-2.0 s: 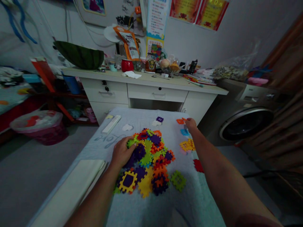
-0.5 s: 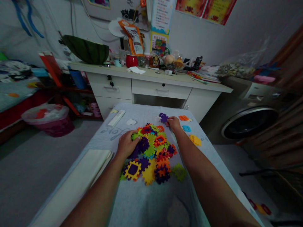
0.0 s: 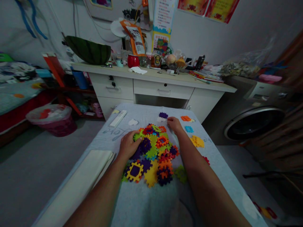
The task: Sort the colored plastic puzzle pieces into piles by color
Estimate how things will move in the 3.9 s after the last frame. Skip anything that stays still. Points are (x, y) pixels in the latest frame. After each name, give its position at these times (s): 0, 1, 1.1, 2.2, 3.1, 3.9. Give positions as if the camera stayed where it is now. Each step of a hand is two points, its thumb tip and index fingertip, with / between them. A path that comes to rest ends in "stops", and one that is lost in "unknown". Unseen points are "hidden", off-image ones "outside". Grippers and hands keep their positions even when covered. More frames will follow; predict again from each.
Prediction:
orange window puzzle piece: (162, 129) (168, 128) (170, 128) (183, 117) (186, 119) (186, 119)
green open-frame puzzle piece: hidden hidden hidden hidden (170, 127) (210, 185)
right hand: (166, 123)/(165, 120) (170, 126)/(171, 128) (172, 125)/(173, 127) (182, 119)/(182, 118) (173, 131)/(172, 130) (219, 196)/(211, 180)

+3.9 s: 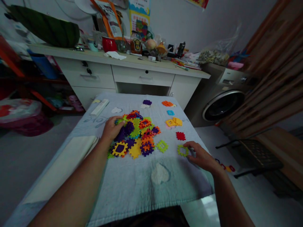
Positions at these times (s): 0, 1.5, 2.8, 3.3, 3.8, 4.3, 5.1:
green lattice puzzle piece: (162, 146) (162, 146) (162, 146) (162, 146) (189, 151) stops
red open-frame puzzle piece: hidden hidden hidden hidden (156, 131) (156, 131) (177, 125)
left hand: (124, 122)/(123, 119) (122, 124)/(121, 120) (123, 125)/(122, 122) (123, 125)/(122, 121) (122, 124)/(121, 120) (126, 128)/(121, 120) (123, 132)/(120, 128)
right hand: (189, 156)/(184, 147) (175, 144)/(172, 133) (181, 141)/(182, 134) (183, 140)/(183, 132) (191, 153)/(187, 145) (163, 141)/(160, 133) (181, 130)/(178, 128)

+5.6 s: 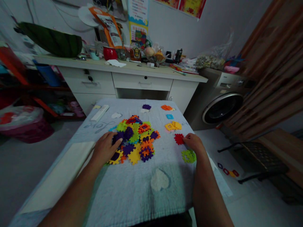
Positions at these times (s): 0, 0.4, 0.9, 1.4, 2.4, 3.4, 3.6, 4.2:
orange lattice puzzle piece: hidden (147, 147) (147, 146) (154, 141) (156, 133) (169, 107) (168, 107) (165, 106)
right hand: (184, 139)/(186, 141) (180, 134)/(181, 137) (145, 152)/(146, 142) (152, 142)/(154, 137) (159, 134)/(161, 131) (173, 103)/(173, 104) unknown

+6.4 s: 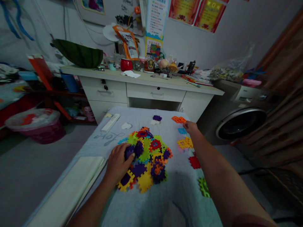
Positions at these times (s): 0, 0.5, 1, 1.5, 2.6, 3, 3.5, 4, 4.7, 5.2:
red window puzzle piece: (156, 144) (156, 144) (157, 144) (184, 140) (197, 162) stops
yellow open-frame puzzle piece: hidden hidden hidden hidden (159, 159) (161, 159) (165, 156) (183, 143) (186, 146) (186, 146)
right hand: (188, 116)/(188, 117) (160, 138)/(159, 135) (161, 146)/(159, 140) (188, 139)/(189, 136) (196, 159)/(194, 152) (163, 158)/(159, 155) (170, 154)/(169, 153) (186, 145)/(184, 142) (168, 157)/(170, 158) (166, 167)/(164, 167)

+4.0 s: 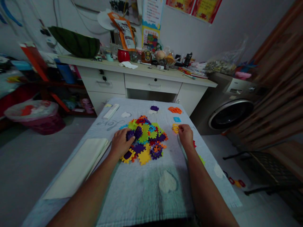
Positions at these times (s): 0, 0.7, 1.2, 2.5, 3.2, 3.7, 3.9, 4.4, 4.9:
purple window puzzle piece: (156, 151) (156, 151) (158, 151) (154, 110) stops
purple open-frame puzzle piece: hidden hidden hidden (138, 132) (138, 132) (138, 132) (138, 131) (150, 117) (157, 117)
yellow square-frame puzzle piece: (127, 155) (127, 155) (127, 155) (127, 155) (127, 155) (127, 155) (127, 155) (128, 155) (129, 140)
left hand: (133, 137)/(131, 131) (133, 137)/(131, 131) (133, 137)/(131, 131) (132, 137)/(131, 131) (132, 135)/(131, 131) (127, 132)/(127, 128) (129, 136)/(128, 127) (130, 165)/(130, 134) (135, 143)/(132, 130)
right hand: (180, 130)/(178, 127) (164, 138)/(165, 139) (162, 146)/(160, 146) (155, 112)/(158, 110) (148, 120)/(148, 120) (140, 136)/(138, 128) (142, 134)/(139, 127) (152, 121)/(153, 115) (157, 121)/(160, 115)

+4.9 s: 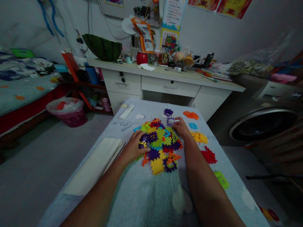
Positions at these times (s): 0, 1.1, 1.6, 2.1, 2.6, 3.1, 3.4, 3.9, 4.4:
purple open-frame puzzle piece: (171, 121) (168, 113) stops
solid green puzzle piece: (160, 133) (160, 133) (160, 133) (163, 130) (190, 124) (209, 145) (216, 162) (225, 179) (219, 177)
left hand: (148, 148)/(146, 134) (144, 135)/(144, 131) stops
right hand: (172, 126)/(175, 120) (167, 116)/(168, 112) (163, 130)/(164, 131) (166, 128)/(165, 128) (194, 122)/(193, 122) (216, 145)/(213, 143) (223, 164)/(224, 161) (233, 179)/(227, 172) (221, 180)/(220, 169)

